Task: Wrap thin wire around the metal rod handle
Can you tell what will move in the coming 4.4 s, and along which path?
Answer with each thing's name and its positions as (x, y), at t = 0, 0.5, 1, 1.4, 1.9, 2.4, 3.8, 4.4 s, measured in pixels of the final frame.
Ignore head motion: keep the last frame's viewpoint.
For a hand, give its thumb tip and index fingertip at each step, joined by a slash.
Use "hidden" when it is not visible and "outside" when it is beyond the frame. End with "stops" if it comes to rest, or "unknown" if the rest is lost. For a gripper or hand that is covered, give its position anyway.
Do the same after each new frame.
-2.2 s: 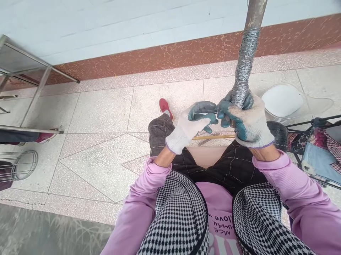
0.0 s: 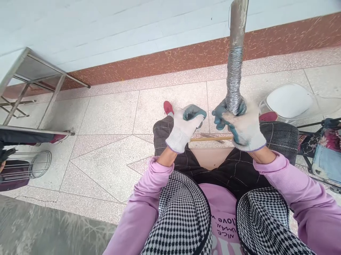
wire-wrapped rod: (234, 68) (242, 61) (238, 66) (244, 62) (236, 69) (240, 63) (230, 73) (227, 74)
left hand: (205, 114)/(202, 118) (207, 106)/(203, 117) (191, 123)/(198, 119) (175, 127)/(175, 120) (184, 129)/(185, 126) (177, 122)/(169, 131) (173, 126)/(172, 114) (173, 126)/(177, 120)
right hand: (216, 113)/(222, 111) (217, 108)/(228, 106) (216, 104)/(228, 105) (220, 99)/(230, 103) (215, 103)/(226, 106) (216, 110)/(228, 107) (215, 114)/(223, 107) (211, 112)/(222, 110)

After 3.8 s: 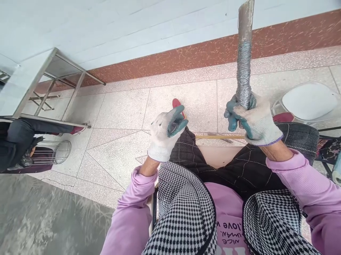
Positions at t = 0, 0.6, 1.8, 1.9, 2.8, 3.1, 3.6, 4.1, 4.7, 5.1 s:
wire-wrapped rod: (244, 67) (241, 68) (264, 58) (261, 59) (221, 84) (238, 70) (225, 79) (235, 76) (303, 42) (279, 45)
left hand: (182, 120)/(182, 108) (182, 121)/(186, 114) (175, 123)/(170, 133) (177, 123)/(173, 132) (200, 103)/(191, 118) (182, 101)/(181, 112) (200, 113)/(202, 113) (205, 110)/(202, 115) (219, 118)/(222, 106) (222, 118)/(226, 112)
right hand: (225, 109)/(235, 103) (221, 107)/(233, 105) (241, 96)/(247, 95) (240, 97)/(246, 96) (212, 119)/(222, 115) (218, 113)/(229, 110) (213, 116)/(222, 116) (215, 112)/(226, 111) (245, 88)/(257, 90) (233, 95)/(244, 95)

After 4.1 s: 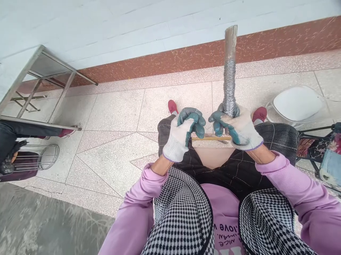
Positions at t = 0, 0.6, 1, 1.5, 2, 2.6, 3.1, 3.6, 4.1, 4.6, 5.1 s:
wire-wrapped rod: (230, 81) (293, 51) (269, 54) (234, 83) (232, 101) (213, 167) (217, 162) stops
thin wire strand: hidden hidden hidden hidden (202, 138) (209, 131) (214, 126) (213, 130) (221, 130) stops
left hand: (201, 114)/(198, 118) (215, 121)/(218, 110) (217, 121)/(221, 115) (212, 112)/(201, 129) (195, 132)/(183, 148) unknown
right hand: (211, 115)/(222, 114) (240, 92)/(251, 94) (228, 99)/(238, 98) (221, 100)/(225, 99) (224, 108)/(227, 103) (223, 170)/(218, 168) (224, 121)/(218, 110) (222, 133)/(216, 137) (230, 129)/(225, 132) stops

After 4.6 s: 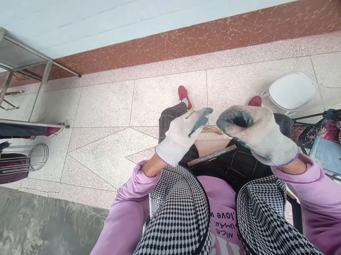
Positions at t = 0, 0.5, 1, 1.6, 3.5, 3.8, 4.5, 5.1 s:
thin wire strand: (214, 125) (214, 125) (215, 128) (215, 127) (218, 130) (216, 129) (217, 132) (214, 128)
left hand: (205, 120)/(211, 111) (205, 125)/(213, 117) (207, 130)/(212, 135) (215, 136)/(217, 143) unknown
right hand: (224, 126)/(219, 128) (224, 124)/(220, 127) (225, 124)/(221, 125) (224, 125)/(217, 129) (222, 132)/(218, 136) (227, 132)/(219, 133) (225, 132)/(218, 132) (226, 131)/(213, 133)

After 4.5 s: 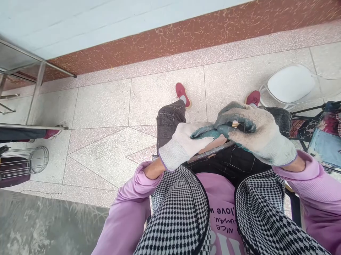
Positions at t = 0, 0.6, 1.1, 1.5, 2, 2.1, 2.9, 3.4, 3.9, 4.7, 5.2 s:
right hand: (222, 128)/(215, 129) (223, 127)/(210, 130) (226, 129)/(214, 132) (222, 137)/(211, 128) (222, 135)/(212, 133) (223, 132)/(213, 130) (228, 125)/(220, 129) (227, 126)/(219, 126) (225, 130)/(213, 125) (221, 132)/(219, 137) (222, 128)/(215, 127)

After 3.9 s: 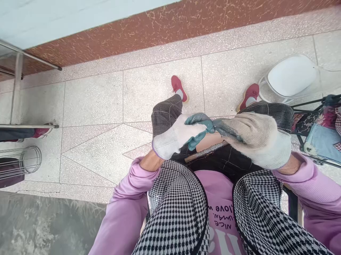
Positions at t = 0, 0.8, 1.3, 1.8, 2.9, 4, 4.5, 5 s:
right hand: (225, 130)/(213, 125) (221, 133)/(218, 138) (223, 129)/(214, 127) (223, 129)/(217, 128) (225, 132)/(219, 130) (216, 133)/(209, 130) (216, 133)/(211, 130) (211, 137)/(208, 136)

